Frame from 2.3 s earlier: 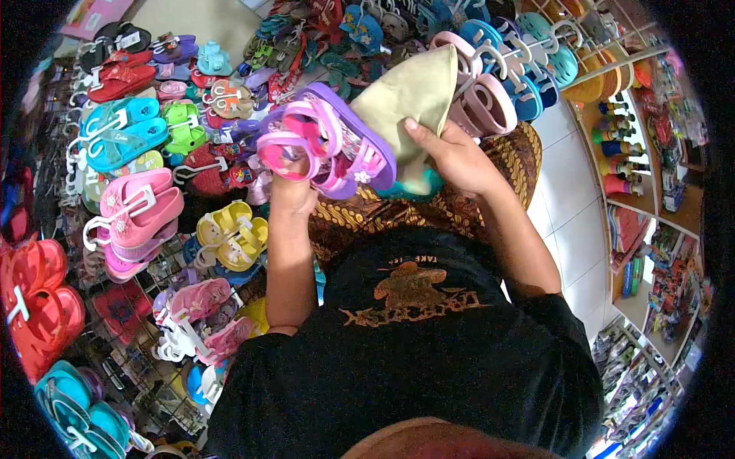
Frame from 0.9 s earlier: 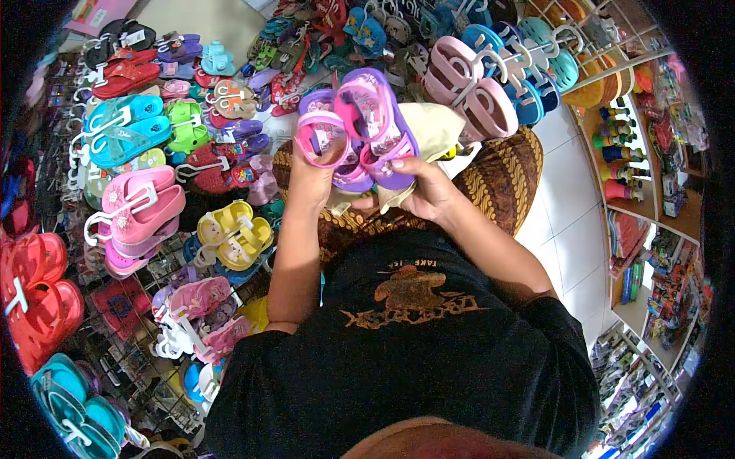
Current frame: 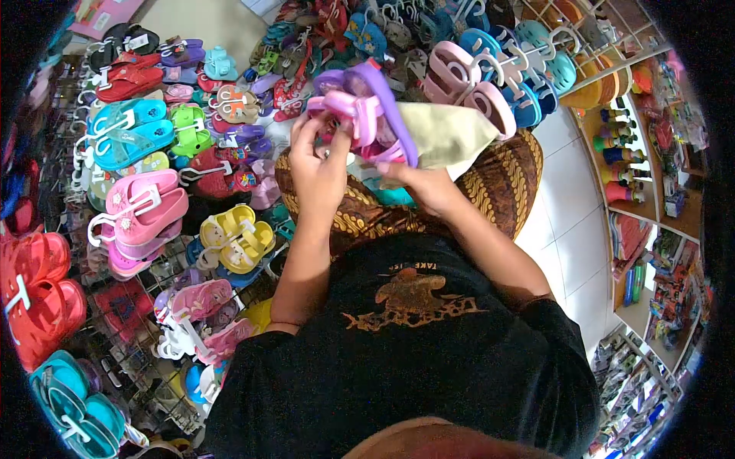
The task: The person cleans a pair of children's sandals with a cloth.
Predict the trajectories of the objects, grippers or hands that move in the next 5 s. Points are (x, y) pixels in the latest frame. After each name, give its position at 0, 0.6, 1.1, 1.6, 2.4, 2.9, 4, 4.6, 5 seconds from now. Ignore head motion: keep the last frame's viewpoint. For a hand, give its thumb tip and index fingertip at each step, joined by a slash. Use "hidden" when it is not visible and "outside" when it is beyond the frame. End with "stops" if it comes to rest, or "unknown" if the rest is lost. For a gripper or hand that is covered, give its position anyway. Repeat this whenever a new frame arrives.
pair of purple and pink children's sandals: (365, 118) (326, 135) (304, 151) (319, 172) (331, 150) (277, 147) (284, 151) (289, 154) (305, 163)
pale yellow cloth: (446, 135) (448, 112) (373, 142) (373, 137) (447, 118) (362, 166) (423, 157) (356, 186) (471, 208)
left hand: (344, 125)/(337, 114) (305, 131)/(301, 104) (253, 145)/(301, 108) (264, 143)/(301, 97) (273, 127)/(307, 89) (218, 133)/(244, 89) (221, 147)/(248, 100) (268, 148)/(299, 107) (259, 146)/(292, 107)
right hand: (378, 172)/(375, 142) (401, 129)/(392, 94) (384, 204)/(345, 159) (369, 158)/(346, 93) (382, 145)/(376, 59) (376, 211)/(353, 171) (469, 132)/(437, 121) (377, 261)/(342, 227) (495, 150)/(449, 122)

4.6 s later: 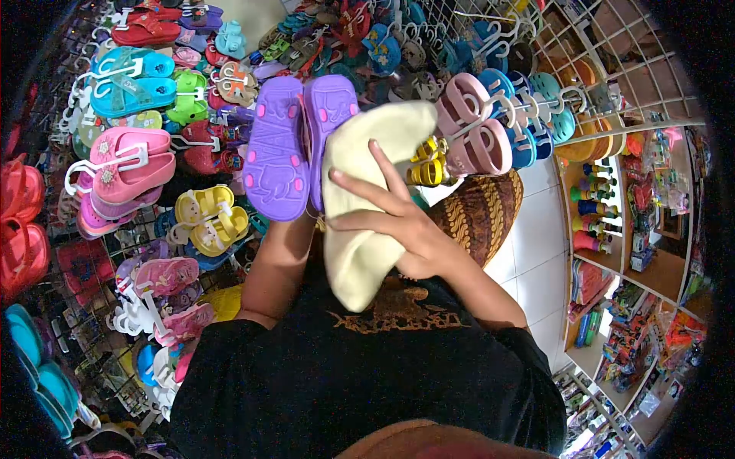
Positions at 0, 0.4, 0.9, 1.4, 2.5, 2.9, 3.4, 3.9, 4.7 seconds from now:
pair of purple and pink children's sandals: (299, 143) (312, 156) (293, 164) (300, 161) (296, 153) (283, 134) (357, 175) (373, 186) (367, 180)
pale yellow cloth: (365, 189) (468, 230) (341, 166) (404, 180) (433, 177) (346, 223) (381, 172) (425, 168) (352, 228)
left hand: (281, 132)/(320, 100) (272, 128)/(313, 98) (304, 138)/(347, 115) (269, 128)/(314, 105) (257, 114)/(304, 90) (247, 106)/(294, 82) (337, 150)/(363, 148) (367, 161)/(381, 166) (352, 167)/(378, 176)
right hand: (376, 265)/(340, 226) (500, 184)/(464, 150) (344, 214)/(336, 134) (415, 191)/(400, 141) (443, 202)/(414, 146) (373, 224)/(340, 201) (389, 197)/(386, 167) (416, 185)/(414, 171) (383, 244)/(358, 234)

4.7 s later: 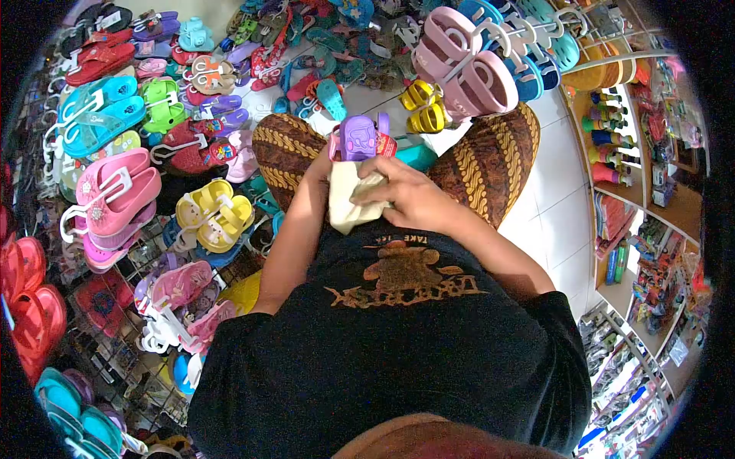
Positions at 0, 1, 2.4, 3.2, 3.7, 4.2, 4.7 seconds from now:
pair of purple and pink children's sandals: (361, 140) (380, 189) (378, 197) (350, 172) stops
pale yellow cloth: (351, 195) (362, 156) (368, 154) (396, 131) (407, 129) stops
left hand: (340, 129)/(372, 133) (377, 143)/(386, 128) (375, 143)/(389, 126) (349, 124)/(376, 132) (353, 132)/(373, 131) (359, 133)/(376, 124) (357, 139)/(378, 122)
right hand: (389, 207)/(359, 201) (394, 159)/(383, 153) (395, 163)/(379, 148) (397, 148)/(390, 138) (408, 154)/(399, 130) (407, 174)/(395, 153) (426, 154)/(407, 130)

